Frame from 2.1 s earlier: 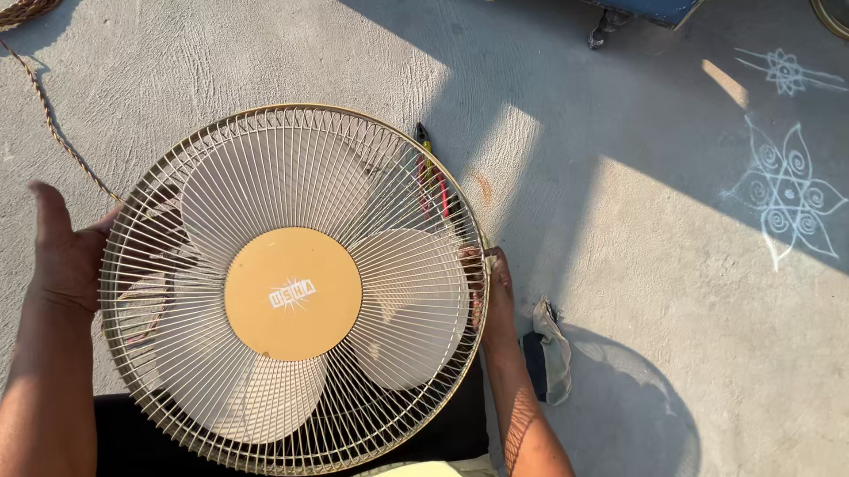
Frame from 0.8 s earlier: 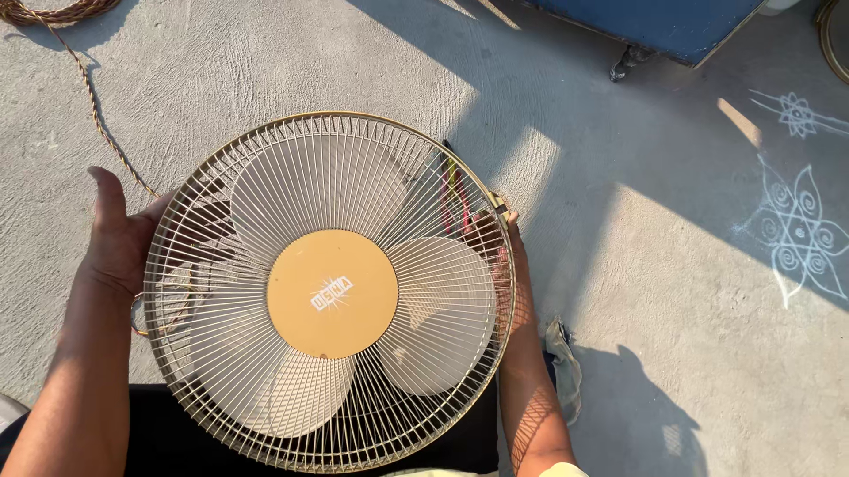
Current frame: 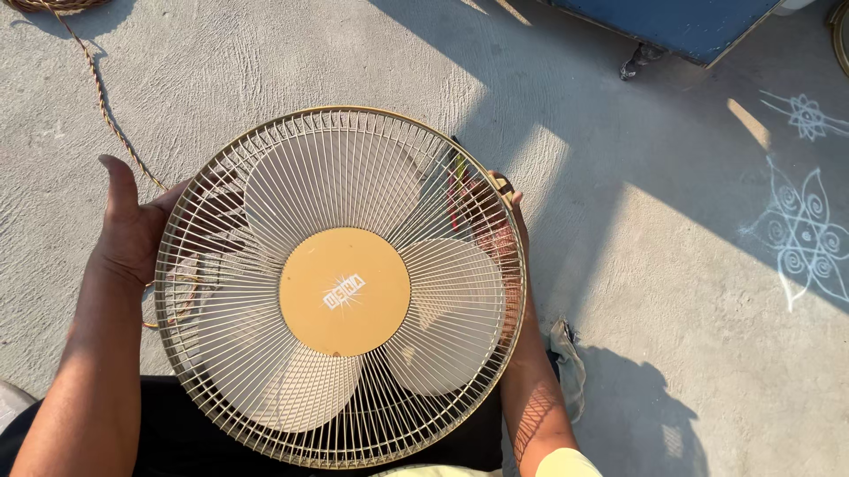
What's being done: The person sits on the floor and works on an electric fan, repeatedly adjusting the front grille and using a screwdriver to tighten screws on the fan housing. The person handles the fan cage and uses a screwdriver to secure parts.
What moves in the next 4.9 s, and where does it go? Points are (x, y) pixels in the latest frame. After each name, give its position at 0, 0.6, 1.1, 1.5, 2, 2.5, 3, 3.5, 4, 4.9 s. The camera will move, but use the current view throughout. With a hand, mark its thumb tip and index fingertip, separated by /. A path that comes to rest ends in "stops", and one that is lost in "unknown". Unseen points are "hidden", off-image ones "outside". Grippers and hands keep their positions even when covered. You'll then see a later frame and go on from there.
left hand: (99, 159)/(210, 183) (130, 160)/(219, 182) (191, 194)/(224, 187) (175, 174)/(220, 187) (188, 184)/(220, 189) (188, 183)/(223, 193) (186, 186)/(223, 197) (181, 185)/(216, 198) (161, 179)/(221, 188) (171, 181)/(205, 191)
right hand: (520, 197)/(481, 183) (508, 177)/(482, 176) (453, 290)/(493, 202) (429, 250)/(452, 184) (489, 326)/(459, 178) (483, 342)/(485, 195) (509, 364)/(469, 215) (489, 411)/(497, 255) (497, 400)/(488, 255) (498, 397)/(516, 273)

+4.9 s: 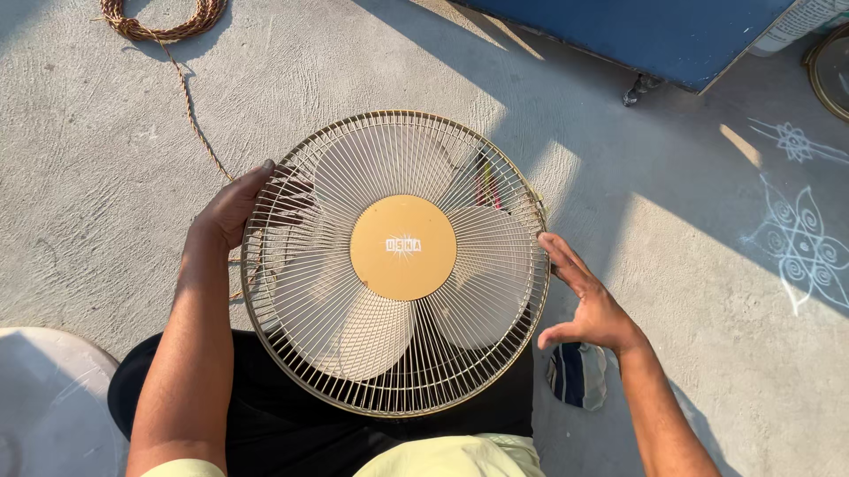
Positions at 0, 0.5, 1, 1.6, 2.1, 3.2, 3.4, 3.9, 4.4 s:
fan head with gold wire cage: (398, 258) (401, 258) (408, 255) (407, 262) (407, 248) (405, 245) (409, 244) (406, 256) (406, 247)
left hand: (269, 162)/(288, 175) (271, 162)/(277, 175) (273, 150)/(276, 151) (539, 208)/(511, 177) (532, 181)/(508, 161) (545, 197)/(526, 163) (542, 180)/(519, 119) (420, 365)/(318, 273) (231, 258)/(228, 252)
right hand: (539, 339)/(552, 236) (555, 199)/(521, 193) (560, 195)/(518, 193) (554, 194)/(507, 187) (559, 196)/(519, 181) (559, 196)/(523, 178) (559, 196)/(519, 180) (564, 201)/(520, 192) (559, 199)/(518, 194)

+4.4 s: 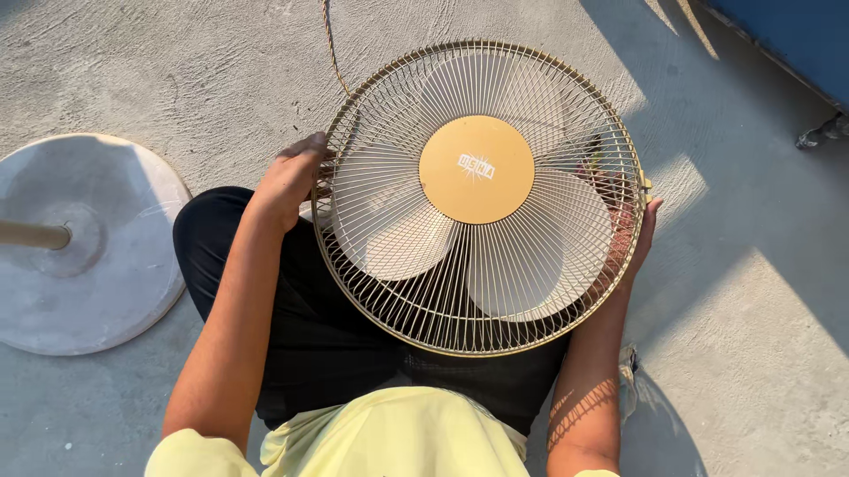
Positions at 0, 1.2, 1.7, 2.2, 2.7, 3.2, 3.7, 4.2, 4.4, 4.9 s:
fan head with gold wire cage: (479, 192) (461, 207) (459, 199) (457, 205) (454, 203) (456, 203) (456, 209) (457, 191) (460, 195) (483, 184)
left hand: (321, 133)/(319, 132) (327, 112)/(336, 121) (329, 94)/(325, 88) (446, 238)/(423, 169) (460, 296)/(445, 232) (392, 232)/(355, 174) (345, 108)/(338, 96) (405, 265)/(340, 198) (418, 282)/(346, 214) (470, 316)/(397, 255)
right hand: (659, 206)/(615, 187) (627, 148)/(607, 149) (585, 149)/(594, 122) (510, 231)/(530, 175) (575, 197)/(596, 179) (586, 205)/(602, 192) (586, 235)/(602, 223) (578, 223)/(593, 209) (582, 237)/(594, 221) (600, 176)/(604, 163)

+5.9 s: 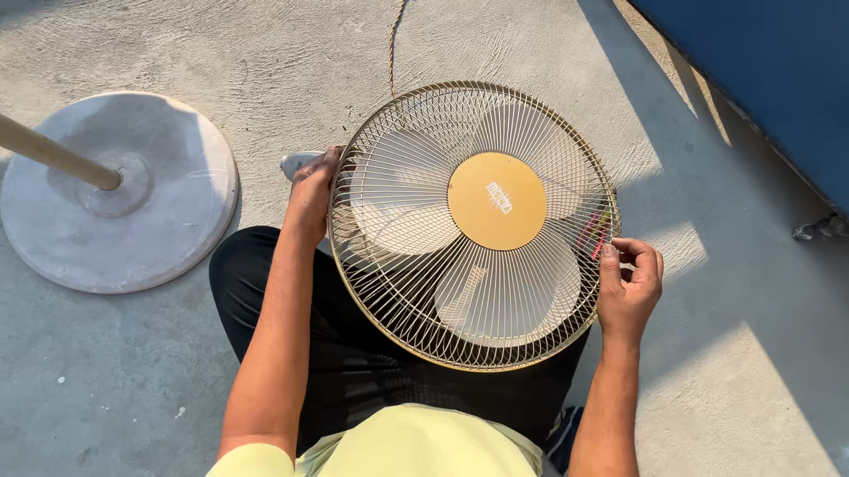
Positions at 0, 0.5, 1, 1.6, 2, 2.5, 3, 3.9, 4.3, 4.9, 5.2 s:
fan head with gold wire cage: (478, 221) (480, 215) (479, 210) (472, 208) (474, 208) (480, 207) (479, 211) (469, 204) (470, 202) (464, 192) (467, 198)
left hand: (332, 152)/(349, 152) (338, 152)/(348, 162) (341, 148)/(347, 163) (336, 149)/(344, 160) (336, 148)/(345, 167) (332, 161)/(343, 162) (341, 155)/(347, 170) (330, 155)/(338, 166) stops
right hand: (607, 247)/(614, 245) (604, 249)/(609, 251) (636, 292)/(630, 267) (612, 298)/(617, 275) (619, 289)/(620, 266) (628, 288)/(628, 271) (618, 307)/(618, 287) (632, 265)/(620, 235) (637, 267)/(621, 235) (646, 220)/(619, 197) (645, 216)/(619, 210)

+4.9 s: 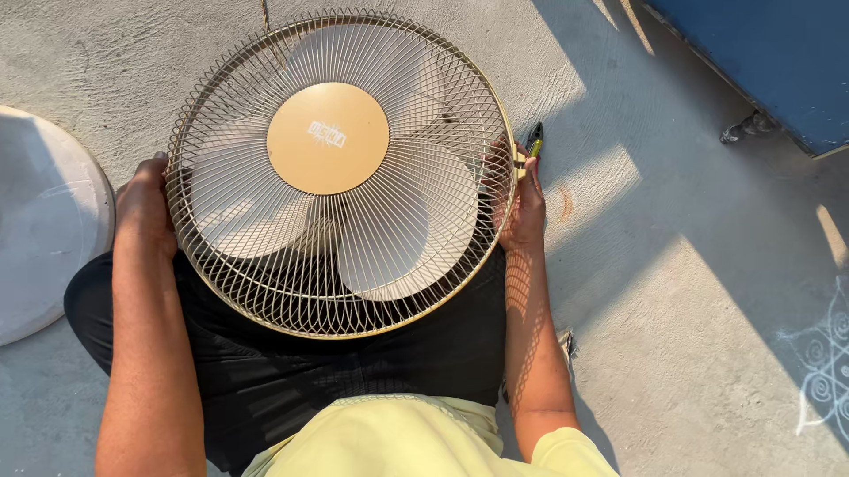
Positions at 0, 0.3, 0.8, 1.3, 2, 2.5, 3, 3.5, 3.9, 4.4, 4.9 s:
fan head with gold wire cage: (337, 168) (344, 174) (352, 178) (361, 185) (351, 187) (349, 189) (352, 186) (345, 170) (348, 160) (347, 159) (357, 179)
left hand: (156, 158)/(178, 166) (157, 149)/(182, 167) (182, 157)/(183, 154) (390, 171)/(372, 127) (530, 190)/(527, 172) (516, 197)/(510, 172) (521, 212)/(514, 184) (521, 220)/(522, 194) (517, 190)/(506, 175) (514, 205)/(510, 186) (511, 232)/(531, 202)
right hand: (535, 161)/(507, 141) (538, 156)/(513, 155) (539, 158)/(508, 154) (541, 162)/(512, 163) (525, 174)/(510, 169) (509, 184)/(517, 166) (512, 188)/(518, 172) (539, 181)/(522, 179) (525, 180)/(506, 168) (517, 196)/(514, 168) (530, 204)/(545, 173)

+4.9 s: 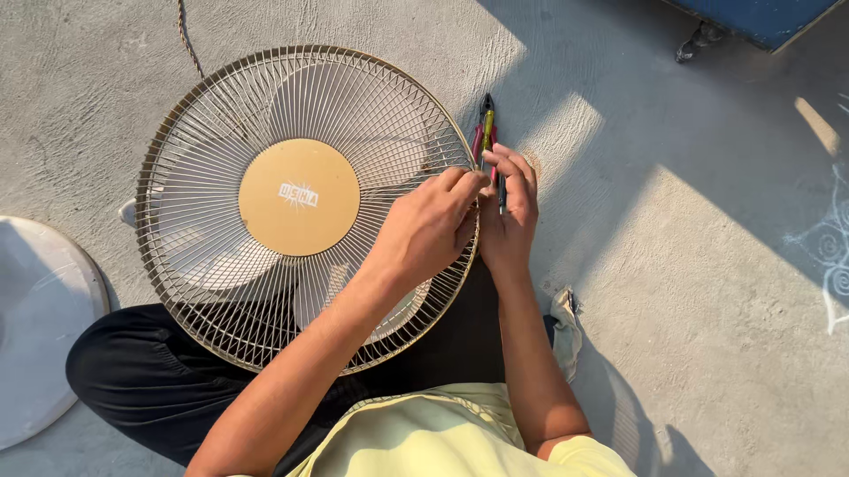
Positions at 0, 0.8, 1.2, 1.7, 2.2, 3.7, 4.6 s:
fan head with gold wire cage: (305, 207) (318, 221) (319, 223) (296, 218) (303, 225) (295, 224) (308, 222)
left hand: (467, 219)/(478, 185) (147, 214)/(181, 210) (130, 204)/(181, 201) (145, 217)/(169, 200) (157, 224)/(156, 203) (285, 316)/(216, 256) (241, 262)/(185, 229)
right hand: (483, 187)/(490, 152) (421, 185)/(425, 151) (128, 191)/(145, 128) (188, 311)/(161, 234) (363, 225)/(380, 175) (417, 171)/(429, 147) (374, 171)/(390, 125)

